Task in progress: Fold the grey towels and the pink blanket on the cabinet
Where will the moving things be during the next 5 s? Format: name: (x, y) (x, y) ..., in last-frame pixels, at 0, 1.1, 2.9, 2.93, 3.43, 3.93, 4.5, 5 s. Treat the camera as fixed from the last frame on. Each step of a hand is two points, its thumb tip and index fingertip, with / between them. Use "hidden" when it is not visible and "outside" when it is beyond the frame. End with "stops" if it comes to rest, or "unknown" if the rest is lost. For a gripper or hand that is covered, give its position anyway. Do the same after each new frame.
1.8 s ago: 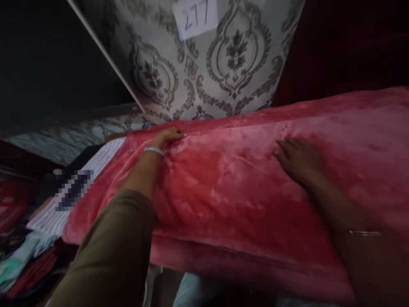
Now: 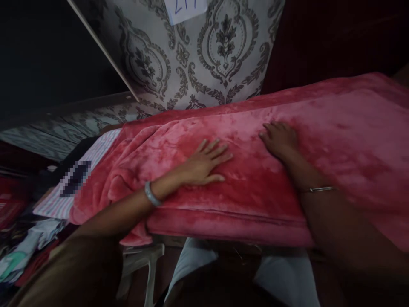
pink fleece blanket: (217, 160) (217, 160) (208, 155) (208, 155) (203, 163) (198, 167) (199, 165) (190, 163)
left hand: (224, 177)/(232, 154) (232, 195)/(239, 173) (237, 176)/(242, 159) (237, 176)/(242, 159) (214, 137)/(224, 137) (223, 135)/(226, 137) (239, 114)/(234, 97) (208, 132)/(203, 121)
right hand: (261, 132)/(262, 126) (257, 173)/(260, 154) unknown

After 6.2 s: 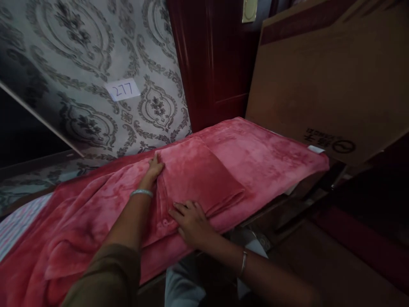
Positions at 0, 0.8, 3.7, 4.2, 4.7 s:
pink fleece blanket: (153, 198) (149, 202) (219, 168) (210, 174) (202, 181)
left hand: (165, 164)/(159, 155) (186, 196)/(181, 177) (198, 141)/(194, 145) unknown
right hand: (176, 226)/(167, 212) (234, 190)/(235, 172) (287, 145)/(293, 141) (260, 156)/(256, 149) (214, 198)/(211, 192)

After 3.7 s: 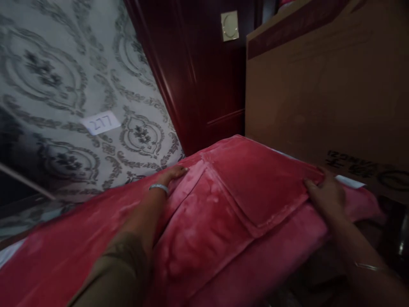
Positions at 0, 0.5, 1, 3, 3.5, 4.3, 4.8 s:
pink fleece blanket: (214, 205) (194, 224) (176, 245) (164, 243) (153, 253) (146, 263) (139, 273)
right hand: (303, 175)/(312, 167) (260, 205)/(255, 190) (197, 271)/(196, 253) unknown

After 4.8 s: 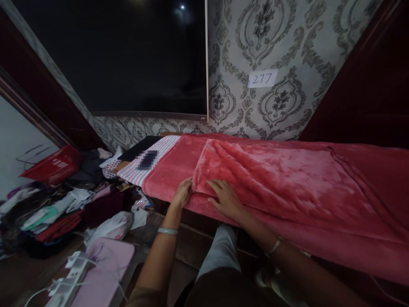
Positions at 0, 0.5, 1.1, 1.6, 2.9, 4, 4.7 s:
pink fleece blanket: (291, 179) (283, 173) (284, 176) (287, 172) (295, 166) (284, 180) (284, 182)
left hand: (197, 182)/(198, 181) (197, 181)/(195, 175) (197, 183)/(193, 171) (197, 177)/(193, 174) unknown
right hand: (210, 197)/(206, 183) (240, 118)/(233, 122) (204, 184)/(197, 181) (198, 186)/(197, 176) (330, 215)/(313, 205) (327, 232)/(317, 227) (297, 225)/(291, 216)

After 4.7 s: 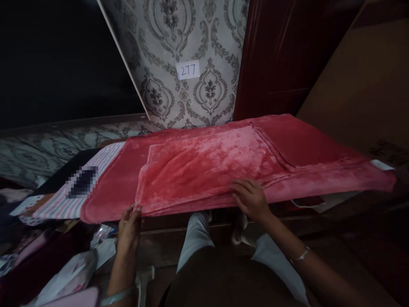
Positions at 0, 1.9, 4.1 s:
pink fleece blanket: (220, 162) (217, 154) (226, 157)
right hand: (235, 192)/(230, 187) (160, 213)/(150, 210) (183, 164)/(178, 163)

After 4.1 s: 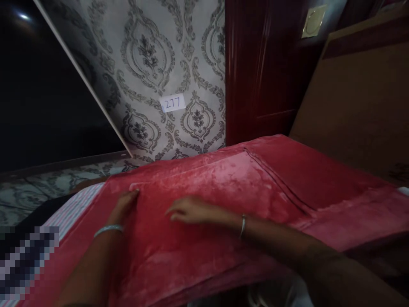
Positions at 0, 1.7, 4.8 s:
pink fleece blanket: (227, 196) (217, 201) (223, 207)
left hand: (143, 187)/(138, 194) (126, 242)/(122, 243) unknown
right hand: (173, 217)/(167, 215) (258, 214)/(248, 199) (127, 257)/(107, 253)

